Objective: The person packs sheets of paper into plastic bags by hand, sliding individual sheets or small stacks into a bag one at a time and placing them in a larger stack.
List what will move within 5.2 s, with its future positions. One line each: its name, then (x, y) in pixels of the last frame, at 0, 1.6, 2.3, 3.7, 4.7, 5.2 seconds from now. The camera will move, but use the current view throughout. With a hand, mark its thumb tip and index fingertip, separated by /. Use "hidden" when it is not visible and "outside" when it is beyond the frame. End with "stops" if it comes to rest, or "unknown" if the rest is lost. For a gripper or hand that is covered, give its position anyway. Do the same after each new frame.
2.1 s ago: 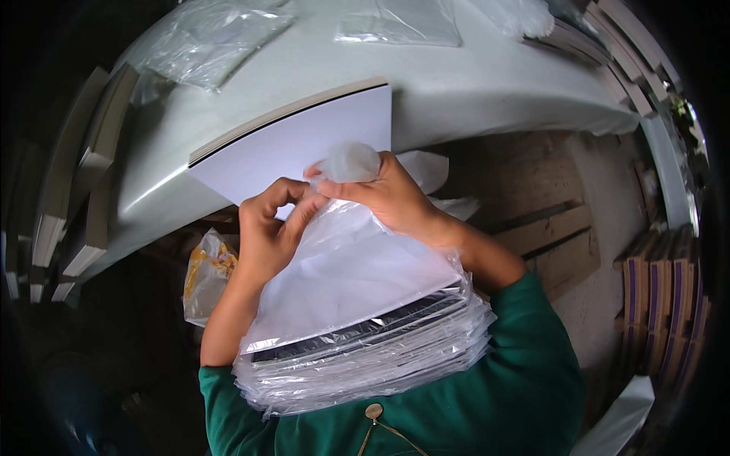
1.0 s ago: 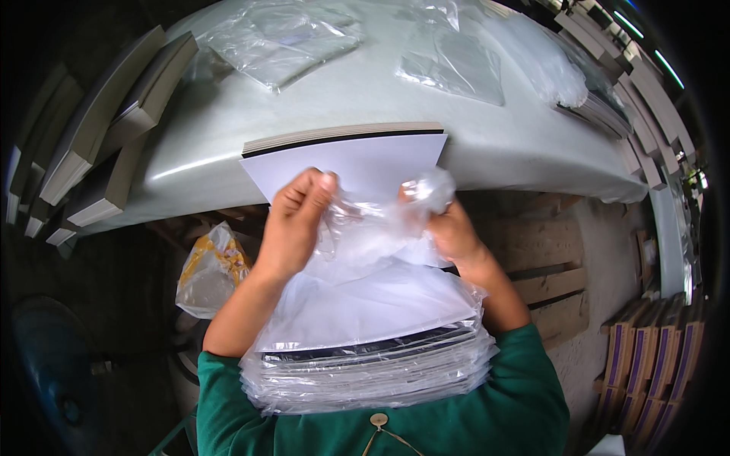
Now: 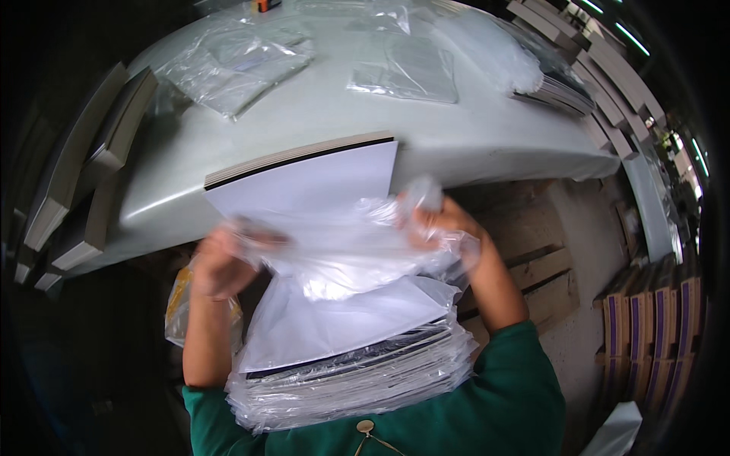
bunch of clear plastic bags: (422, 199) (457, 235) (433, 212) (368, 197) (439, 179) (440, 258)
black and white sheet: (310, 188) (346, 293) (340, 338) stops
black and white sheet: hidden (306, 210) (306, 210) (306, 210) (306, 210) (321, 289)
clear plastic bag: (342, 251) (349, 286) (340, 338) stops
clear plastic bag: hidden hidden hidden (319, 254) (340, 253) (313, 283)
left hand: (253, 247)/(275, 255) (261, 304)/(266, 296) (279, 261)/(281, 258) (300, 210)/(302, 213) (263, 296)/(278, 286) (230, 305)/(231, 296)
right hand: (414, 214)/(401, 216) (464, 267)/(458, 253) (459, 168)/(432, 141) (349, 209)/(344, 208) (431, 201)/(411, 177) (433, 234)/(430, 222)

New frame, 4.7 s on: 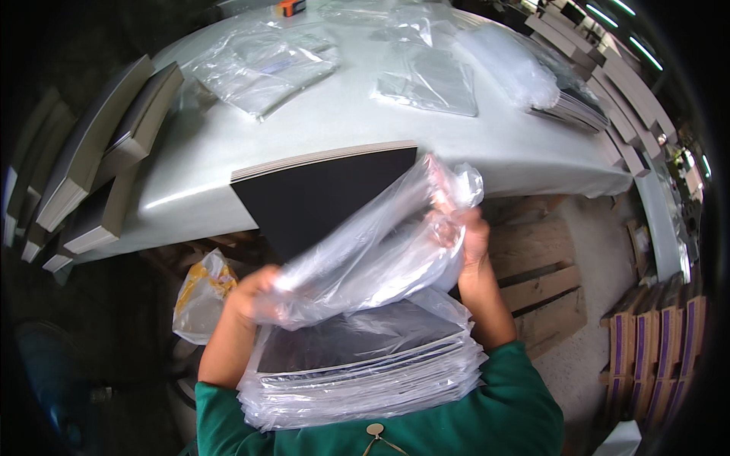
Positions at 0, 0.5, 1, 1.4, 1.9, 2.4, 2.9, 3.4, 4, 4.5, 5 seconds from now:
bunch of clear plastic bags: (462, 188) (458, 265) (415, 251) (445, 209) (392, 194) (391, 197) (456, 165) (455, 199) (422, 213) (423, 248) (425, 230)
black and white sheet: (314, 199) (344, 287) (365, 302) (343, 317) (343, 317) (343, 317) (343, 317) (343, 317) (343, 317) (343, 317) hidden
black and white sheet: hidden (327, 211) (327, 211) (327, 211) (327, 211) (327, 211) (327, 211) (327, 211) (326, 220) (354, 283) (337, 310)
clear plastic bag: (365, 253) (338, 280) (364, 302) (343, 317) (343, 317) (343, 317) (343, 317) (343, 317) (343, 317) (343, 317) hidden
clear plastic bag: hidden hidden hidden hidden hidden (356, 246) (389, 245) (366, 243) (319, 211) (353, 283) (337, 310)
left hand: (282, 291)/(297, 283) (249, 297)/(251, 288) (295, 271)/(300, 269) (302, 297)/(313, 272) (345, 208)/(348, 213) (343, 210)/(343, 215) (346, 285)/(352, 285) (289, 218)/(307, 235) (233, 222)/(232, 200) (282, 269)/(288, 265) (319, 245)/(320, 237)
right hand: (454, 208)/(435, 185) (453, 242)/(451, 229) (401, 257)/(396, 257) (461, 173)/(426, 159) (365, 198)/(366, 185) (365, 206)/(366, 201) (442, 189)/(425, 185) (452, 220)/(424, 210) (430, 185)/(421, 151) (415, 253)/(408, 258) (448, 182)/(401, 166)

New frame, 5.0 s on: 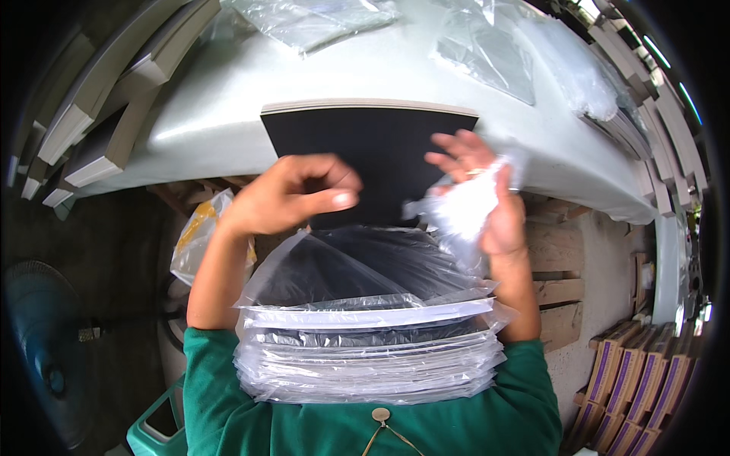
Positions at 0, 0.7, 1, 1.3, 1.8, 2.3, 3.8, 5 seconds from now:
bunch of clear plastic bags: (470, 207) (446, 173) (452, 170) (456, 174) (519, 170) (504, 173) (434, 187) (510, 160)
clear plastic bag: hidden (404, 208) (406, 206) (399, 202) (425, 197) (376, 210) (379, 295) (379, 295)
left hand: (352, 201)/(352, 192) (390, 176)/(385, 187) (388, 175)/(377, 186) (356, 141)/(372, 167) (345, 239)/(341, 238) (271, 236)/(288, 221) (424, 198)/(419, 178) (377, 268)/(384, 262)
right hand: (506, 163)/(456, 134) (423, 170)/(419, 159) (427, 169)/(415, 163) (444, 201)/(425, 180) (508, 156)/(486, 166) (471, 176)/(478, 158) (466, 138)/(404, 115) (497, 176)/(476, 175)

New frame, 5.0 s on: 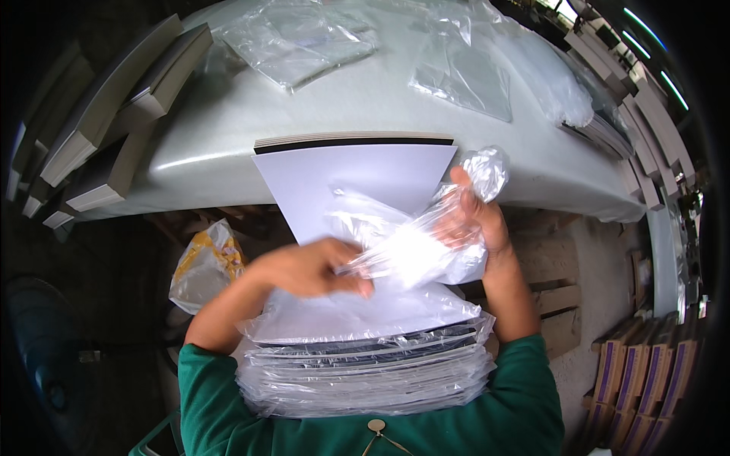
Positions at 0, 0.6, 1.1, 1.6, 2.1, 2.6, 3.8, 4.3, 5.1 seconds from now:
bunch of clear plastic bags: (481, 180) (493, 195) (445, 206) (429, 245) (434, 240) (438, 239) (410, 214) (410, 195) (483, 195)
black and white sheet: (348, 185) (348, 185) (351, 214) (361, 288) (364, 300) (364, 302) (358, 305) stops
clear plastic bag: (405, 242) (388, 246) (347, 205) (361, 288) (364, 300) (364, 302) (358, 305) stops
left hand: (364, 291)/(371, 286) (298, 261)/(315, 242) (246, 199)/(248, 190) (288, 246)/(291, 245) (312, 254)/(310, 261) (308, 251)/(312, 257) (390, 228)/(382, 205) (353, 206)/(351, 214) (277, 174)/(300, 180)
right hand: (469, 197)/(451, 198) (491, 204)/(464, 181) (456, 191)/(457, 154) (428, 250)/(422, 243) (423, 245)/(417, 243) (427, 244)/(423, 236) (425, 173)/(382, 148) (386, 194)/(386, 185) (465, 231)/(456, 198)

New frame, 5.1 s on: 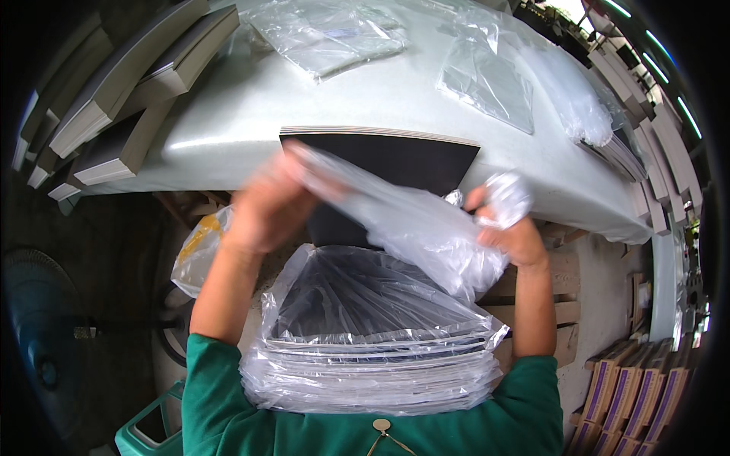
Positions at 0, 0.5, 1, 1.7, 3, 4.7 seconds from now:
bunch of clear plastic bags: (502, 203) (516, 224) (454, 209) (455, 254) (431, 176) (448, 191)
black and white sheet: (388, 171) (388, 171) (369, 196) (375, 201) (390, 298) (390, 298)
clear plastic bag: (405, 222) (410, 249) (376, 170) (375, 201) (390, 298) (390, 298)
left hand: (301, 164)/(324, 172) (326, 197)/(329, 209) (269, 178)/(282, 130) (299, 217)/(309, 213) (387, 184)/(383, 188) (397, 197)/(395, 204)
right hand: (482, 237)/(476, 203) (500, 255)/(472, 209) (486, 171)/(482, 138) (446, 237)/(444, 242) (416, 181)/(408, 172) (424, 199)/(419, 193)

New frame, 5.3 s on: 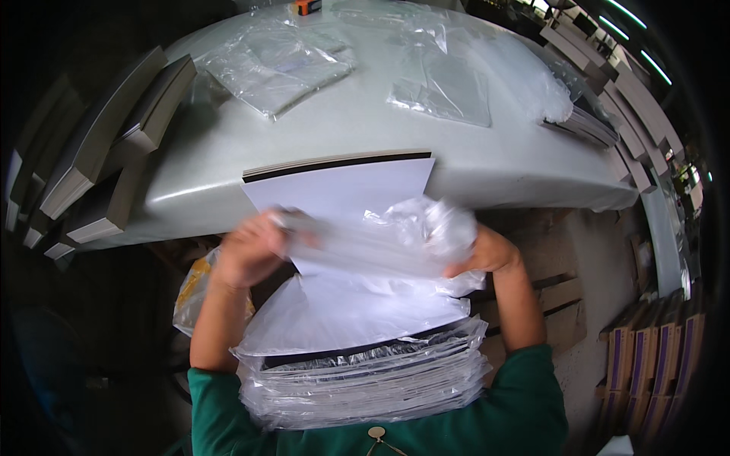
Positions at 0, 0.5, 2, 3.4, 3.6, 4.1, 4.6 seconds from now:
bunch of clear plastic bags: (439, 228) (492, 205) (449, 227) (453, 177) (446, 232) (466, 199) (418, 220)
black and white sheet: hidden hidden (333, 210) (333, 210) (333, 210) (333, 210) (333, 225)
clear plastic bag: (359, 245) (379, 255) (357, 304) stops
clear plastic bag: hidden hidden hidden (393, 273) (330, 250) (377, 266) (333, 202)
left hand: (297, 246)/(313, 258) (274, 251)/(291, 257) (287, 265)/(290, 252) (346, 304)/(352, 296) (248, 215)/(269, 225) (306, 276)/(321, 283) (247, 224)/(244, 193)
right hand: (453, 252)/(435, 222) (460, 236)/(428, 221) (464, 197)/(419, 182) (445, 202)/(432, 206) (437, 262)/(430, 250) (481, 237)/(435, 225) (441, 175)/(428, 150)

